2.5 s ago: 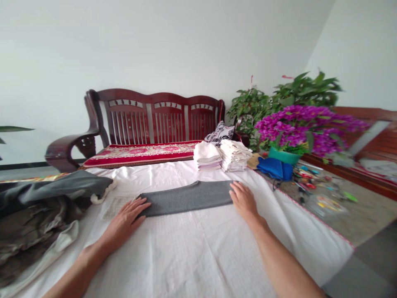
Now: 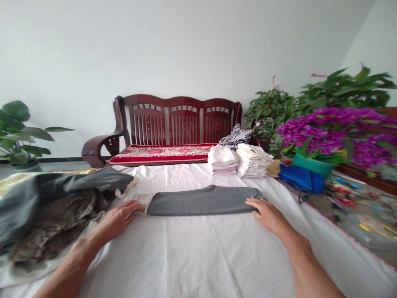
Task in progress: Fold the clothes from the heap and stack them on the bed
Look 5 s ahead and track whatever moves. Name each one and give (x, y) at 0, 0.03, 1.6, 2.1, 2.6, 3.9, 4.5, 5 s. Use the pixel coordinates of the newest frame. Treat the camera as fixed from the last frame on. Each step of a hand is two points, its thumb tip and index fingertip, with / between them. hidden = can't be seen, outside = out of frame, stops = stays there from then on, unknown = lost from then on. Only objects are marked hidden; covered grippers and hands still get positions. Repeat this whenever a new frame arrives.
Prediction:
gray pants with cream cuffs: (198, 202) (199, 202) (201, 206) (199, 204) (201, 200) (201, 204) (208, 203) (204, 204)
left hand: (132, 215)/(144, 210) (132, 215)/(144, 209) (136, 195)/(131, 191) (134, 196)/(132, 189) (201, 215)/(204, 217) (225, 225)/(222, 222) (207, 200)/(212, 199) unknown
right hand: (259, 211)/(244, 201) (261, 212)/(245, 201) (243, 183)/(244, 183) (250, 186)/(251, 187) (249, 186)/(249, 181) (250, 187)/(250, 182) (224, 192)/(221, 187) (229, 197)/(228, 187)

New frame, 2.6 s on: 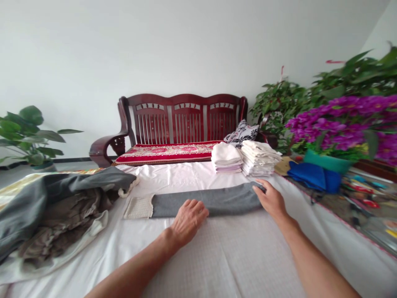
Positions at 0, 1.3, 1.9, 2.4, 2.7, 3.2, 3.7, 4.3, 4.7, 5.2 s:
gray pants with cream cuffs: (203, 199) (203, 204) (211, 203) (207, 203) (207, 203) (199, 204) (196, 205) (191, 205) stops
left hand: (203, 215)/(206, 218) (228, 227)/(225, 224) (209, 200)/(214, 199) unknown
right hand: (254, 186)/(255, 180) (255, 186)/(256, 181) (227, 192)/(225, 186) (233, 197)/(232, 186) (234, 198)/(232, 188) (234, 199)/(231, 191) (243, 193)/(243, 186) (241, 195)/(242, 187) (235, 190)/(234, 181) (233, 198)/(234, 186)

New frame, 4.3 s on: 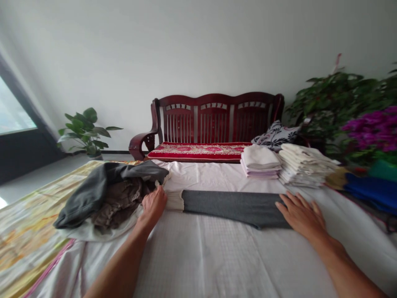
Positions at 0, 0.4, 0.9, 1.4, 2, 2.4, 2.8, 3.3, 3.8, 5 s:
gray pants with cream cuffs: (230, 206) (235, 205) (246, 206) (246, 206) (246, 206) (246, 206) (234, 209) (279, 210) (282, 208) (261, 210)
left hand: (163, 193)/(162, 195) (184, 192)/(185, 184) (187, 202)/(186, 187) (188, 202)/(187, 189) (189, 202)/(188, 190) (172, 196)/(169, 186) (167, 198)/(162, 193) (206, 186)/(202, 172) (221, 196)/(224, 185) (219, 215)/(228, 210)
right hand: (280, 205)/(279, 197) (274, 198)/(271, 189) (269, 206)/(270, 194) (263, 220)/(258, 202) (214, 211)/(211, 197) (231, 212)/(227, 199) (234, 209)/(229, 200) (234, 195)/(224, 194) (247, 193)/(242, 189) (295, 201)/(302, 205)

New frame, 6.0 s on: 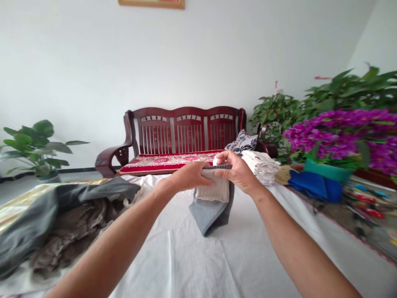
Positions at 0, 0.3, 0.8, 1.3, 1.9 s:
gray pants with cream cuffs: (212, 201) (205, 197) (189, 200) (188, 196) (188, 215)
left hand: (215, 183)/(213, 176) (206, 169)/(202, 169) (176, 170)/(176, 169) (163, 176)/(162, 176) (155, 220)/(155, 209)
right hand: (212, 172)/(216, 159) (235, 186)/(220, 172) (210, 202)/(208, 197) (206, 197)/(203, 198) (215, 209)/(215, 205)

